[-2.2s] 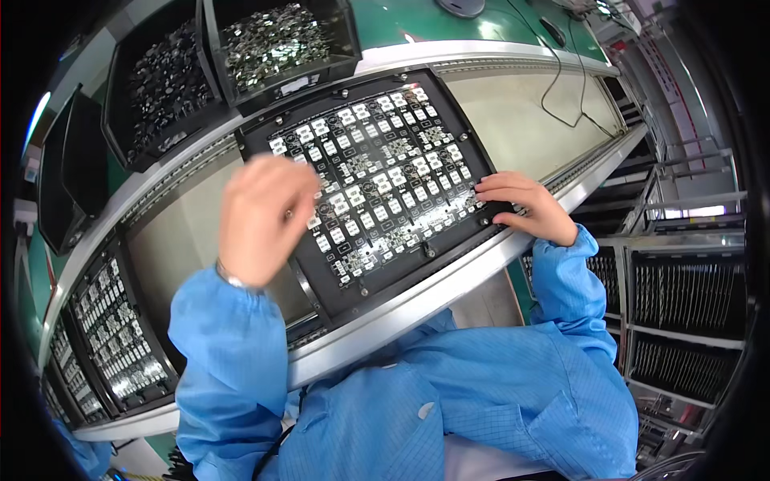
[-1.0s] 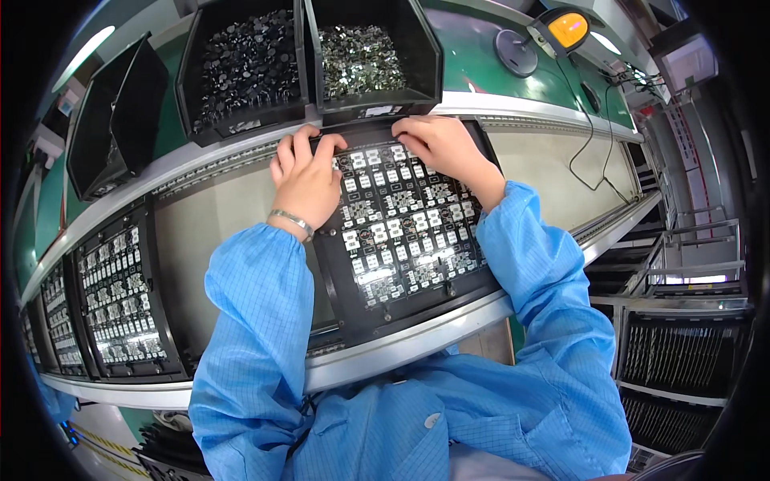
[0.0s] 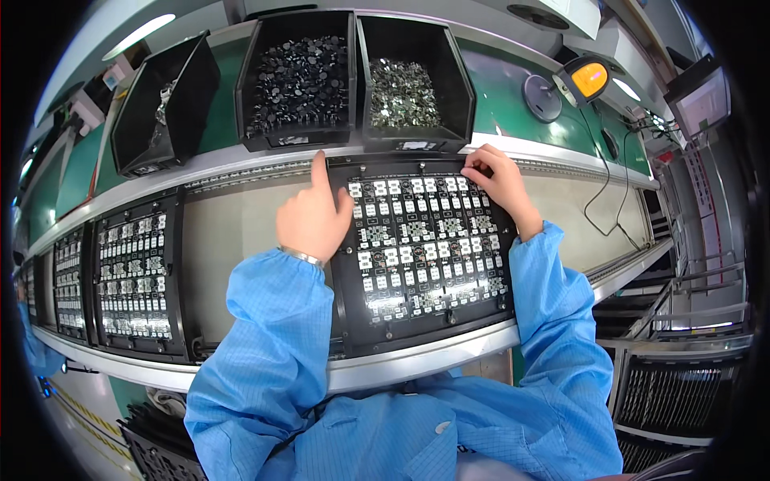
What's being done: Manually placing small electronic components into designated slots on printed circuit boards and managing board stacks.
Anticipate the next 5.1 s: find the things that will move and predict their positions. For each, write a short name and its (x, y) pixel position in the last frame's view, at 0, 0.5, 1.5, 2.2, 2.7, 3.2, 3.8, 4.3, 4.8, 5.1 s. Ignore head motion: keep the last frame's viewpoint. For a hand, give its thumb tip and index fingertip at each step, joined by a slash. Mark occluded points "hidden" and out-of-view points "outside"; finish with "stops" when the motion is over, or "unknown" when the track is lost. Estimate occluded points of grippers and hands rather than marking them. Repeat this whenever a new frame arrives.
black carrier tray: (427, 249) (439, 248) (483, 246) stops
printed circuit board panel: (430, 243) (441, 241) (486, 241) stops
small silver component: hidden hidden (408, 112) (456, 190) (457, 193) hidden hidden hidden hidden hidden
small black round component: hidden hidden (330, 118) (325, 94) (433, 190) (439, 184) hidden hidden hidden hidden
left hand: (340, 192)/(315, 153) (388, 247)/(376, 192) (325, 124)/(324, 117) (324, 98)/(321, 100) (425, 200)/(430, 189) (427, 201)/(435, 184) (439, 187)/(456, 178) (431, 187)/(454, 180) (430, 178)/(458, 170) (346, 120)/(350, 109)
right hand: (466, 172)/(470, 165) (514, 109)/(503, 97) (419, 114)/(412, 107) (463, 194)/(461, 187) (459, 195)/(460, 187) (473, 167)/(476, 154) (428, 135)/(425, 133) (418, 125)/(417, 124) (505, 154)/(504, 145) (460, 259)/(457, 256)

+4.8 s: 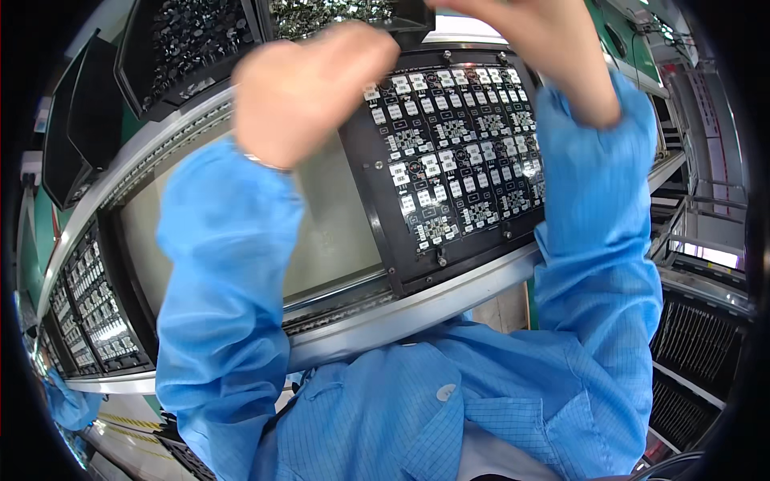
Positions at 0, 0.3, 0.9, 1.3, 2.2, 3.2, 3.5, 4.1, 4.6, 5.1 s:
left hand: (348, 67)/(388, 45) (232, 35)/(237, 21) (233, 13)/(225, 4) (325, 127)/(337, 110) (389, 171)/(420, 145) (326, 133)/(349, 115) (370, 107)/(370, 100) (378, 103)/(377, 96) outside outside
right hand: outside (427, 174)/(420, 171) (426, 179)/(419, 173) (415, 91)/(411, 76) (336, 2)/(336, 1) (395, 16)/(395, 24) (428, 175)/(421, 162) (457, 50)/(444, 51) outside outside

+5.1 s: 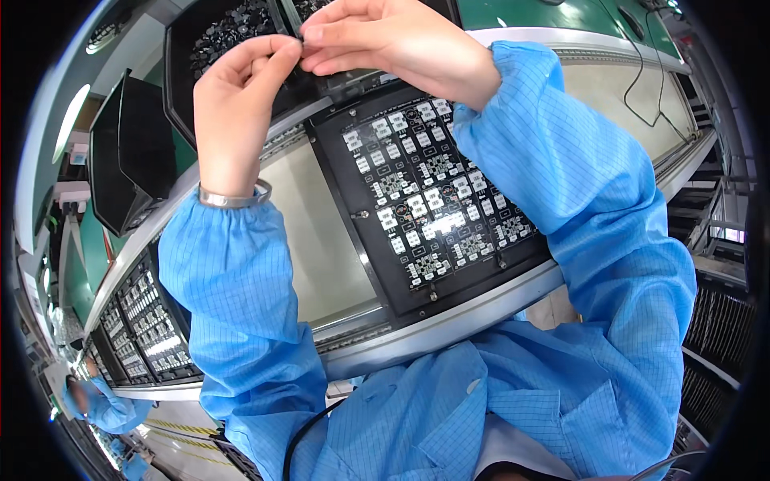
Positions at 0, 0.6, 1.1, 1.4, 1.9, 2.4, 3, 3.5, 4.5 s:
small black round component: (301, 42) (346, 100) hidden hidden hidden hidden hidden hidden hidden
left hand: (293, 48)/(294, 45) (309, 146)/(308, 149) (353, 209)/(332, 224) (370, 221)/(345, 225) (351, 183)/(330, 185) (439, 279)/(438, 235) (417, 324)/(412, 300) (393, 294)/(390, 255) (388, 305)/(383, 248)
right hand: (319, 32)/(307, 39) (358, 109)/(349, 96) (346, 123)/(367, 112) (362, 138)/(374, 122) (302, 94)/(287, 85) (362, 123)/(347, 111) (498, 291)/(496, 261) (544, 248)/(553, 235) (412, 122)/(441, 109)

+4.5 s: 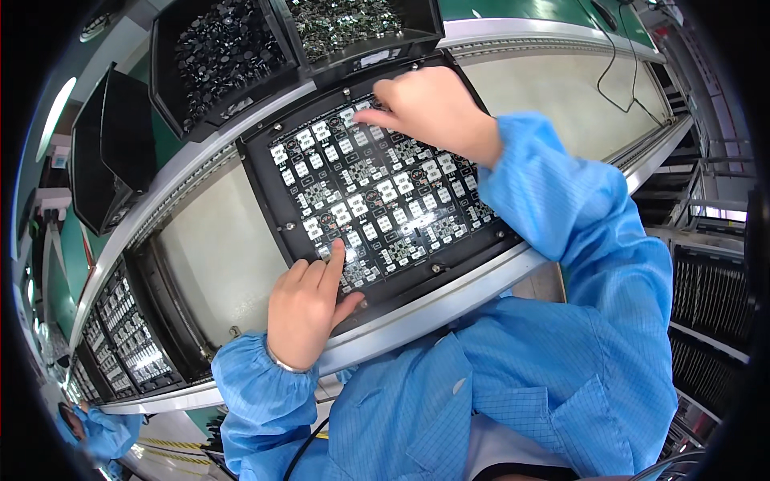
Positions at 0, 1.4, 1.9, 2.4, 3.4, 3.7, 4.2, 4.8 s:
black carrier tray: (379, 192) (379, 192) (394, 183) stops
printed circuit board panel: (380, 185) (380, 185) (394, 176) (396, 175) (396, 175) (395, 174) (411, 167) (227, 260)
left hand: (349, 300)/(340, 243) (338, 294)/(317, 239) (324, 271)/(272, 231) (325, 275)/(284, 224) (325, 279)/(282, 225) (327, 279)/(283, 225) (360, 298)/(301, 222) (329, 321)/(313, 294)
right hand: (365, 117)/(394, 103) (510, 198)/(489, 165) (506, 164)/(487, 152) (513, 152)/(498, 131) (497, 142)/(482, 132) (498, 131)/(486, 129) (514, 113)/(487, 117) (540, 240)/(386, 138)

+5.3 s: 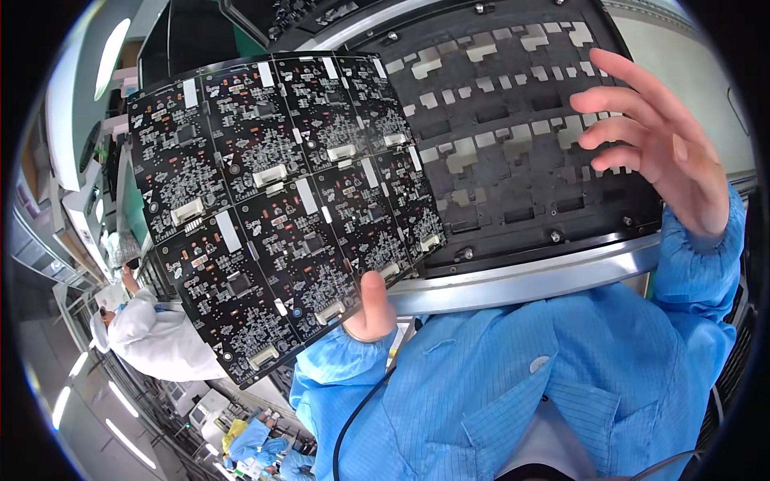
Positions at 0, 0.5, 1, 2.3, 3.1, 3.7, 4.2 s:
printed circuit board panel: (286, 192) (298, 178) (518, 119) (545, 112) stops
left hand: (369, 280)/(342, 232) (420, 277)/(397, 227) (441, 212)/(363, 150) (512, 259)/(524, 206) (488, 189)/(493, 159) (428, 66)/(407, 29) (426, 64)/(426, 41)

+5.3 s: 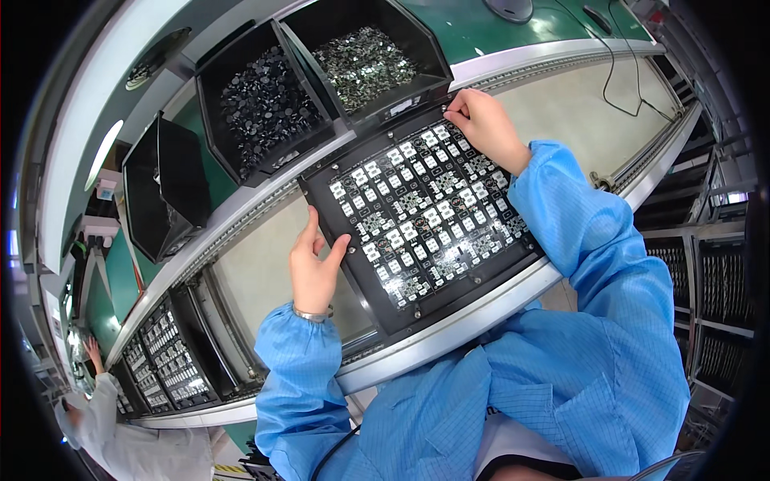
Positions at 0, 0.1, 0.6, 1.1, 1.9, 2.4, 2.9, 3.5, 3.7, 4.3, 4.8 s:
black carrier tray: (423, 214) (421, 217) (415, 230) (395, 232) stops
printed circuit board panel: (426, 209) (424, 211) (417, 223) (399, 226) stops
small silver component: hidden hidden hidden (323, 90) (350, 175) hidden hidden hidden hidden hidden hidden
left hand: (345, 239)/(311, 207) (343, 238)/(310, 205) (339, 231)/(331, 194) (318, 199)/(315, 161) (308, 187)/(311, 172) (323, 188)/(324, 172) (329, 182)/(333, 169) (320, 182)/(325, 169) (319, 182)/(326, 171) (311, 190)/(323, 172) (312, 193)/(324, 176)
right hand: (448, 114)/(454, 108) (445, 116)/(453, 112) (352, 105)/(362, 95) (331, 89)/(326, 83) (359, 175)/(354, 170) (340, 161)/(338, 147) (343, 88)/(339, 88) (330, 67)/(319, 69) (332, 66)/(320, 68) (334, 59)/(319, 56) (350, 68)/(340, 61)

